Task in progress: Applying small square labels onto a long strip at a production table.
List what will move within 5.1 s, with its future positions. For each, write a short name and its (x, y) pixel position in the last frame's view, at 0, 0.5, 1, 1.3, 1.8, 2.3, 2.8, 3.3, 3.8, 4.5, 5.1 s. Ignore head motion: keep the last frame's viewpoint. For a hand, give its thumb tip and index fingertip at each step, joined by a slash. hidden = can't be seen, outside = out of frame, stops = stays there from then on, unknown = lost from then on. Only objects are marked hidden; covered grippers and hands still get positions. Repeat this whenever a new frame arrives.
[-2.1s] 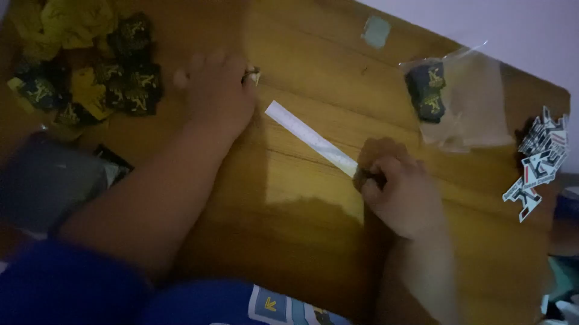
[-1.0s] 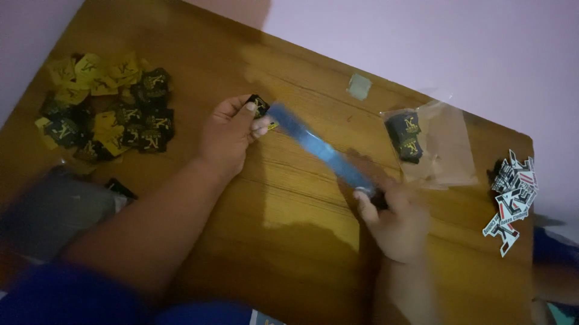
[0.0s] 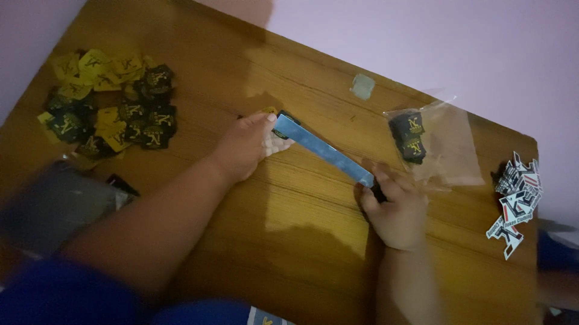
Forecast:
black and yellow square label: (281, 125) (280, 127) (281, 131) (283, 133) (285, 129) (288, 136) (286, 138) (278, 134) (279, 133) (275, 128) (280, 119)
left hand: (273, 119)/(279, 121) (274, 116)/(277, 121) (274, 120)/(278, 121) (277, 124)/(282, 119) (276, 124)/(278, 116) (284, 130)/(289, 125) (283, 132)/(288, 124) (280, 123)/(277, 122) (282, 127)/(277, 119) (282, 133)/(284, 122) (281, 123)/(276, 117)

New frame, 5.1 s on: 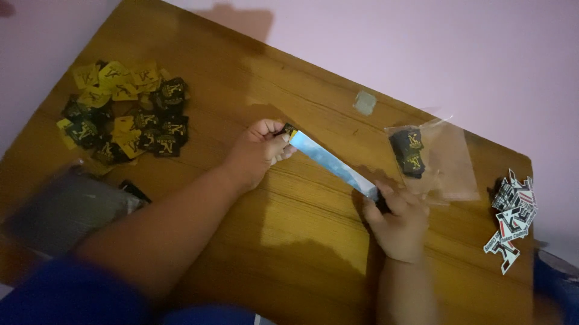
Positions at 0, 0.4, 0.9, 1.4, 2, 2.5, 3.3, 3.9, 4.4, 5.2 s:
long knife with black handle: (342, 172) (339, 172) (342, 169) (343, 169) (333, 177) (357, 158) (360, 159) (358, 158) (348, 170) (347, 171)
black and yellow square label: (288, 133) (282, 138) (284, 141) (289, 138) (280, 136) (290, 153) (286, 128) (283, 113) (285, 108) (280, 105)
left hand: (288, 136)/(284, 131) (292, 143)/(291, 129) (293, 146)/(289, 134) (290, 145)/(283, 135) (285, 134)/(290, 135) (303, 157)/(298, 144) (292, 124)/(297, 104) (286, 122)/(280, 100) (284, 101)/(277, 113) (290, 108)/(283, 93)
right hand: (368, 196)/(378, 181) (368, 199)/(376, 183) (364, 195)/(375, 178) (358, 190)/(367, 173) (362, 206)/(370, 188) (368, 192)/(385, 179) (375, 194)/(389, 182) (375, 194)/(389, 181) (366, 197)/(381, 181) (362, 196)/(376, 178)

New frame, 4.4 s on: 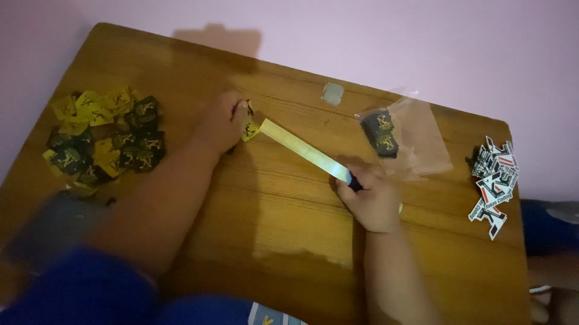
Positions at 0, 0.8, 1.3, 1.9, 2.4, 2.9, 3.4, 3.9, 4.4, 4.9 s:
long knife with black handle: (315, 157) (313, 158) (312, 158) (312, 159) (310, 158) (310, 158) (310, 159) (311, 159) (326, 146) (327, 144)
black and yellow square label: (246, 108) (244, 106) (246, 98) (252, 107) (243, 97) (241, 94) (242, 90) (248, 96) stops
black and yellow square label: (250, 131) (250, 131) (250, 131) (250, 131) (250, 131) (250, 131) (250, 131) (250, 131) (259, 124) (269, 118)
left hand: (245, 101)/(241, 114) (254, 108)/(247, 94) (252, 99)/(237, 118) (253, 107)/(251, 105) (245, 101)/(242, 100) (247, 97)/(238, 101) (251, 105)/(241, 107) (251, 107)/(248, 100) (249, 116)/(248, 111) (265, 117)/(261, 123)

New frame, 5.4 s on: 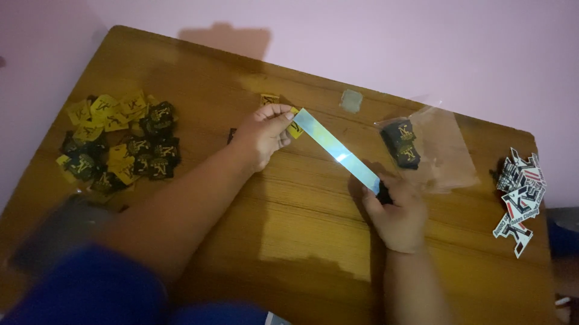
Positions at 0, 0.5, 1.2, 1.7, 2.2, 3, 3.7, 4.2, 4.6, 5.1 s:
black and yellow square label: (293, 125) (298, 120) (289, 112) (294, 124) (291, 119) (303, 122) (299, 131) (301, 136) (305, 140) (304, 142)
left hand: (293, 116)/(293, 112) (287, 114)/(294, 112) (293, 120)/(287, 101) (295, 123)/(300, 110) (292, 113)/(295, 107) (295, 116)/(295, 114) (298, 119)/(300, 119) (300, 121)/(303, 122) (299, 127)/(305, 123) (296, 133)/(298, 122)

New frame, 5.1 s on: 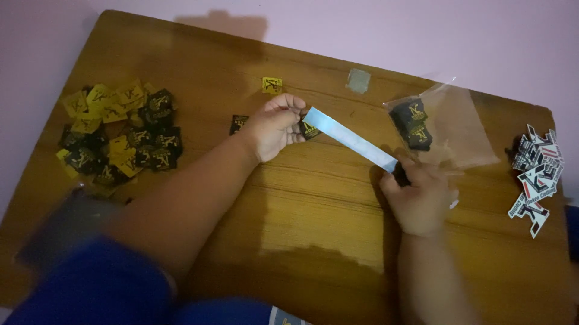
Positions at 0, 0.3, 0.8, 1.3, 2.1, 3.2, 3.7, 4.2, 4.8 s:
black and yellow square label: (309, 126) (309, 128) (302, 119) (302, 110) (312, 117) (301, 123) (304, 119) (308, 107) (303, 114)
left hand: (300, 118)/(303, 106) (302, 121)/(310, 110) (299, 108)/(298, 99) (297, 98)/(302, 98) (303, 112)/(306, 106) (302, 105)/(299, 106) (307, 110)/(308, 104) (302, 102)/(302, 99) (302, 105)/(301, 102)
right hand: (385, 171)/(397, 152) (387, 171)/(398, 154) (386, 168)/(398, 154) (372, 167)/(382, 150) (380, 169)/(393, 152) (380, 171)/(392, 152) (383, 169)/(396, 154) (377, 170)/(388, 154) (380, 169)/(391, 154)

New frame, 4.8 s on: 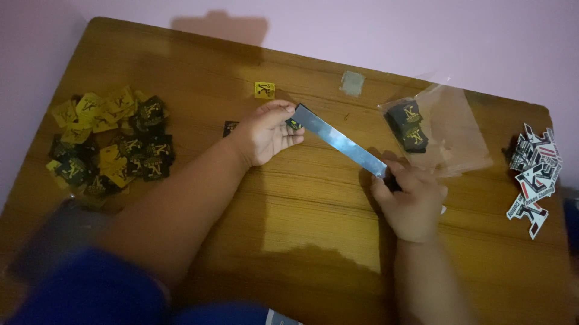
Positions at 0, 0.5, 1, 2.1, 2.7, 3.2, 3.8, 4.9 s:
long knife with black handle: (349, 148) (350, 148) (350, 150) (349, 149) (349, 147) (349, 147) (350, 147) (362, 138)
black and yellow square label: (296, 118) (298, 122) (299, 126) (298, 127) (289, 111) (297, 120) (300, 123) (301, 107)
right hand: (375, 173)/(385, 157) (377, 174)/(387, 159) (376, 175)/(387, 159) (375, 171)/(388, 156) (366, 170)/(380, 151) (371, 169)/(386, 153) (373, 173)/(389, 157) (383, 172)/(397, 159)

